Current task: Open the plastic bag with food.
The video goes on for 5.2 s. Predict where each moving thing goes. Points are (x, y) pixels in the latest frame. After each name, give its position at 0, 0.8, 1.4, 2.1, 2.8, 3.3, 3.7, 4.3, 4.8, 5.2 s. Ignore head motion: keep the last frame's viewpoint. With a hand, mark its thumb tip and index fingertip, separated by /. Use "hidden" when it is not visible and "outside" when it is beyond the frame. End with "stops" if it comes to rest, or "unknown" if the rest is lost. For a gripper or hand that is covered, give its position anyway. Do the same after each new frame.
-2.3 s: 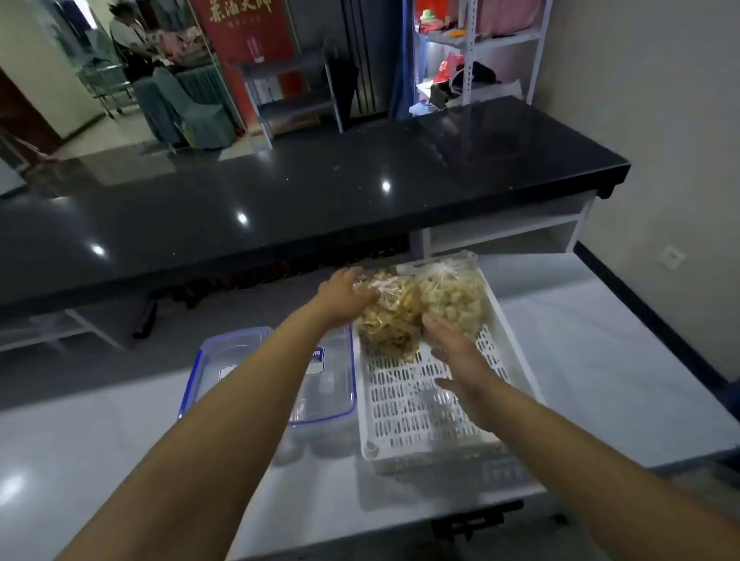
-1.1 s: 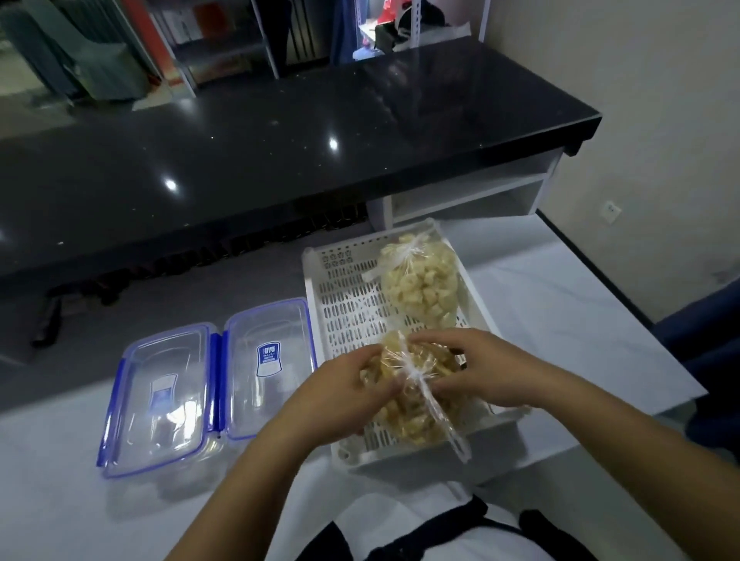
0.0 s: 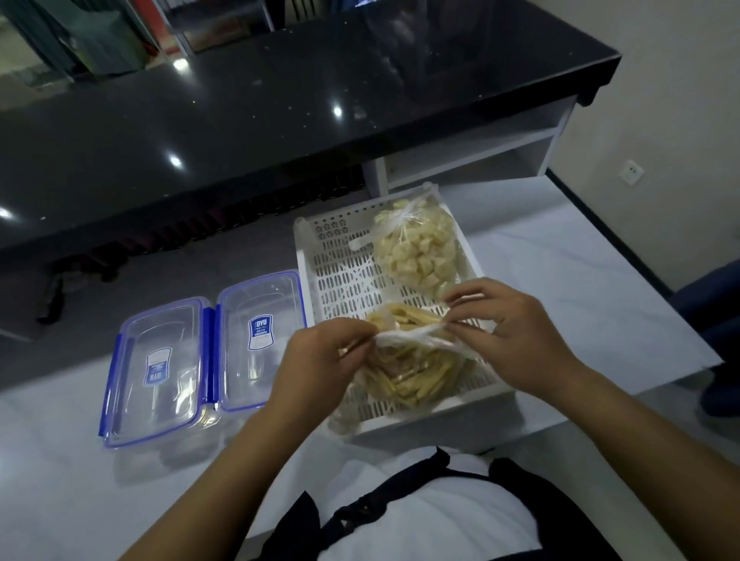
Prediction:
clear plastic bag of yellow food strips: (410, 359) (404, 350) (401, 343) (412, 353) (420, 350) stops
clear plastic bag of pale food chunks: (414, 245) (414, 245) (414, 245) (414, 245) (414, 245) (415, 245) (394, 268) (387, 270) (381, 267) (366, 270)
left hand: (366, 340)/(373, 331) (360, 311)/(372, 300) (278, 282)/(279, 224) (262, 328)/(300, 259) (347, 239)/(361, 198) (373, 233)/(407, 197) (362, 269)/(377, 230) (349, 272)/(354, 249) (353, 242)/(350, 247) (309, 252)/(306, 254)
right hand: (450, 326)/(444, 325) (436, 327)/(455, 329) (503, 214)/(489, 213) (573, 207)/(480, 243) (436, 226)/(432, 207) (415, 255)/(404, 209) (404, 261)/(382, 238) (384, 255)/(369, 229) (370, 238)/(371, 240) (395, 233)/(396, 231)

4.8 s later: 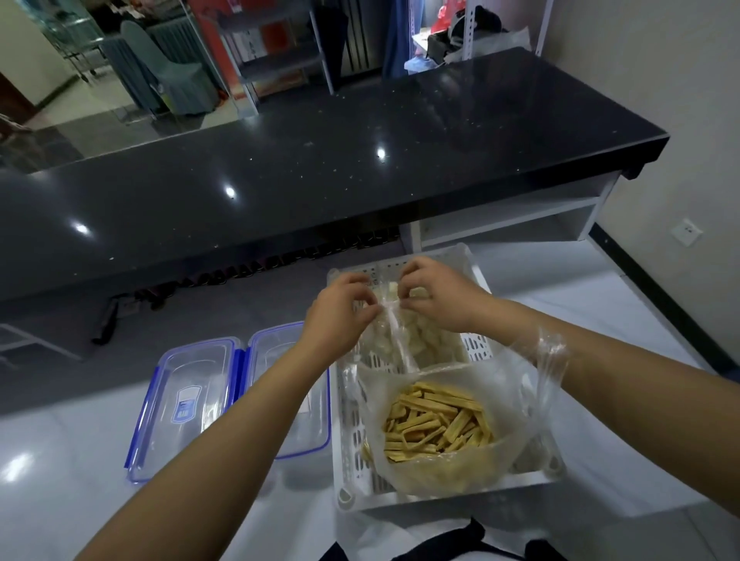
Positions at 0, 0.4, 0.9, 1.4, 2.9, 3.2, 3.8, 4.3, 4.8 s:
clear plastic bag of pale food chunks: (407, 330) (392, 331) (395, 349) (391, 315) (391, 319) (399, 308) (397, 308) (424, 305) (426, 314)
left hand: (381, 303)/(377, 308) (337, 311)/(334, 312) (360, 333)/(368, 320) (350, 265)/(353, 260) (297, 254)/(327, 253) (287, 212)/(329, 209) (295, 223)/(338, 219) (316, 208)/(352, 222) (304, 244)/(323, 250)
right hand: (398, 300)/(399, 302) (424, 297)/(425, 295) (375, 334)/(367, 324) (388, 258)/(391, 255) (450, 271)/(434, 271) (461, 178)/(447, 178) (478, 129)/(433, 163) (519, 125)/(466, 160) (469, 188)/(459, 199)

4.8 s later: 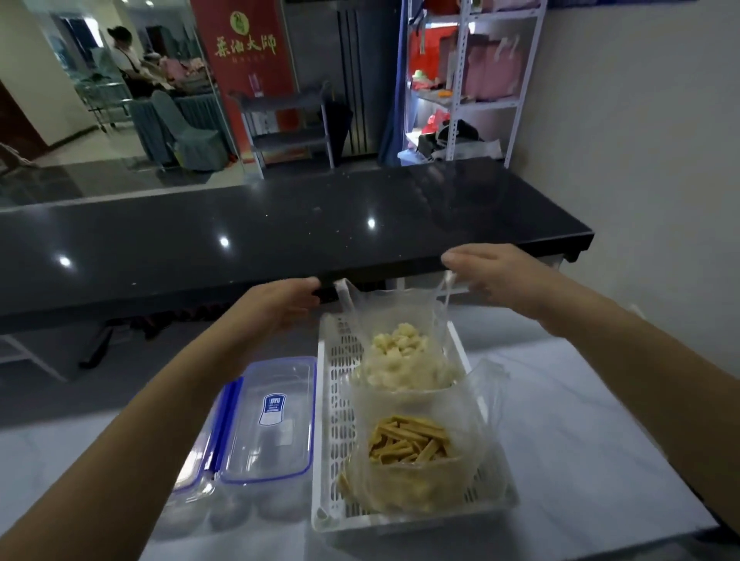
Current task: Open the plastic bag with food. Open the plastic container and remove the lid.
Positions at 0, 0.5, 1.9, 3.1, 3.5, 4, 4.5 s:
clear plastic container with blue latches: (197, 477) (197, 477) (46, 495) (32, 524) outside stops
clear blue-rimmed lid with label: (197, 457) (197, 457) (59, 476) (62, 499) (13, 506) outside outside
left hand: (318, 281)/(330, 288) (224, 475)/(191, 414) (31, 496)/(42, 456) outside outside outside outside
right hand: (443, 252)/(437, 260) (184, 537)/(171, 434) (44, 560)/(61, 488) (125, 500)/(137, 477) (89, 442)/(94, 459) (28, 432)/(27, 438) outside

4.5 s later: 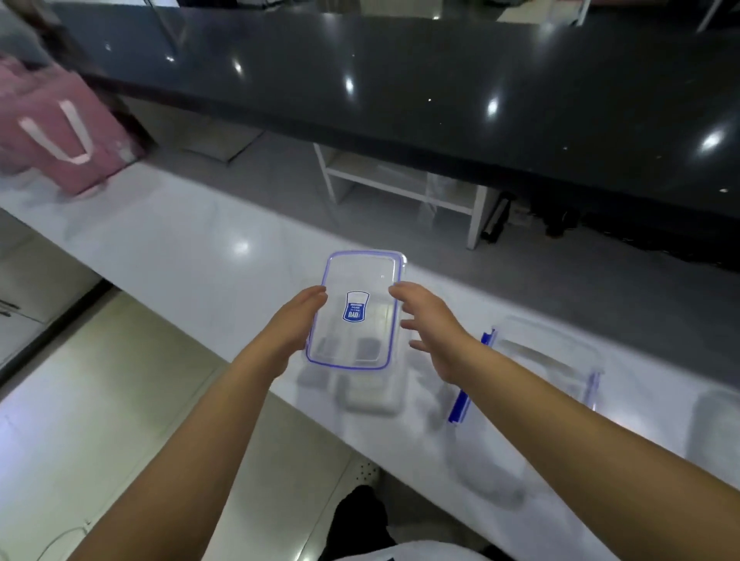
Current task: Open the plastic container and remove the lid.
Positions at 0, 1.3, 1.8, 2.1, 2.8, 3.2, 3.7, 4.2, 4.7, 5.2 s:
clear plastic container with blue latches: (534, 376) (534, 376) (542, 372) (497, 324) (477, 309) stops
clear blue-rimmed lid with label: (356, 308) (336, 294) stops
clear plastic container with blue latches: outside outside outside outside (660, 491) (614, 500) (624, 503) (628, 486) stops
clear blue-rimmed lid with label: outside outside outside outside (671, 475) (628, 491) (638, 493) (662, 504) (660, 506) (577, 404)
left hand: (325, 292)/(330, 288) (562, 518)/(589, 427) (559, 463)/(571, 387) (509, 392)/(534, 334) (611, 471)/(604, 414) (556, 461)/(577, 422) (544, 454)/(564, 425) (614, 502)/(635, 435) outside/(637, 459) (529, 498)/(542, 368)
right hand: (394, 288)/(389, 285) (718, 517)/outside (713, 474)/outside (646, 482)/(733, 433) outside outside/(715, 534) outside outside outside/(717, 518) (542, 508)/(613, 401)

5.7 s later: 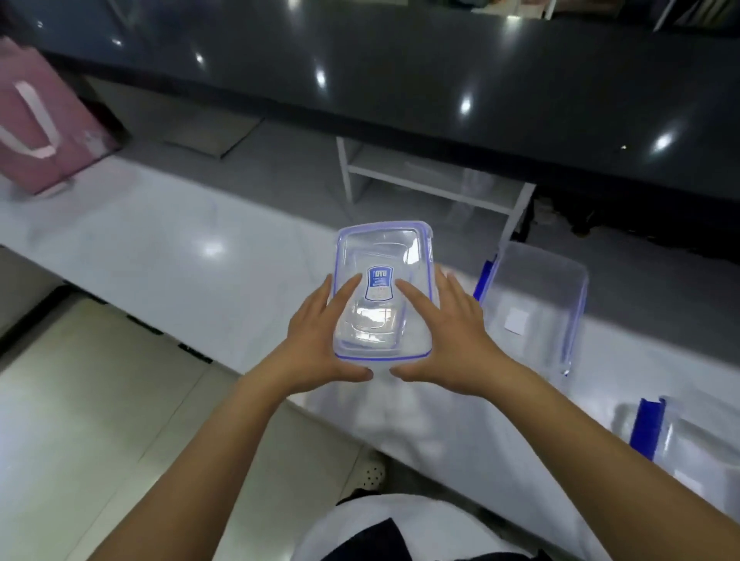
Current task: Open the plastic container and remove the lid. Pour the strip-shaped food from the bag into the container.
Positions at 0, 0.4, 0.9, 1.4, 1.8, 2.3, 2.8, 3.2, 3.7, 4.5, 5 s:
clear plastic container with blue latches: (532, 312) (532, 312) (532, 312) (532, 312) (535, 315) (604, 384) (579, 361) (552, 364) stops
clear plastic container with blue latches: (696, 457) (696, 457) (696, 457) (696, 457) outside outside outside outside stops
clear blue-rimmed lid with label: (380, 287) (364, 292) (370, 295) stops
left hand: (373, 372)/(358, 270) (343, 354)/(348, 277) (357, 349)/(362, 269) (569, 371)/(548, 284) (588, 363)/(548, 285) (700, 459)/(629, 366) (666, 431)/(610, 344) (662, 428)/(607, 342) outside unknown
right hand: (385, 367)/(397, 273) (352, 350)/(378, 285) (373, 359)/(391, 296) (613, 489)/(738, 472) (715, 489)/outside outside outside outside outside unknown

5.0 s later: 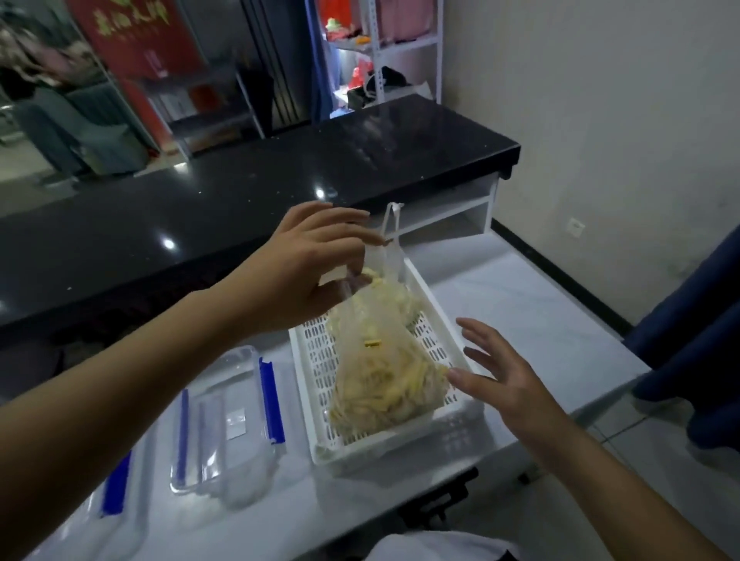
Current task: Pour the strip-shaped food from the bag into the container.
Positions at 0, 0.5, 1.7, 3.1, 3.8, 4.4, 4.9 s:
clear plastic bag of yellow food strips: (385, 376) (271, 310) (305, 389) (281, 395) (251, 448) (237, 437) (237, 432)
left hand: (366, 282)/(356, 275) (168, 4)/outside (70, 318)/(88, 306) (178, 403)/(185, 409) (161, 392)/(182, 376) (106, 430)/(128, 417) (109, 484)/(102, 485)
right hand: (452, 375)/(456, 316) (350, 339)/(335, 307) (292, 413)/(300, 383) (213, 393)/(215, 342) (190, 502)/(214, 421) (234, 401)/(232, 382) (262, 390)/(264, 393)

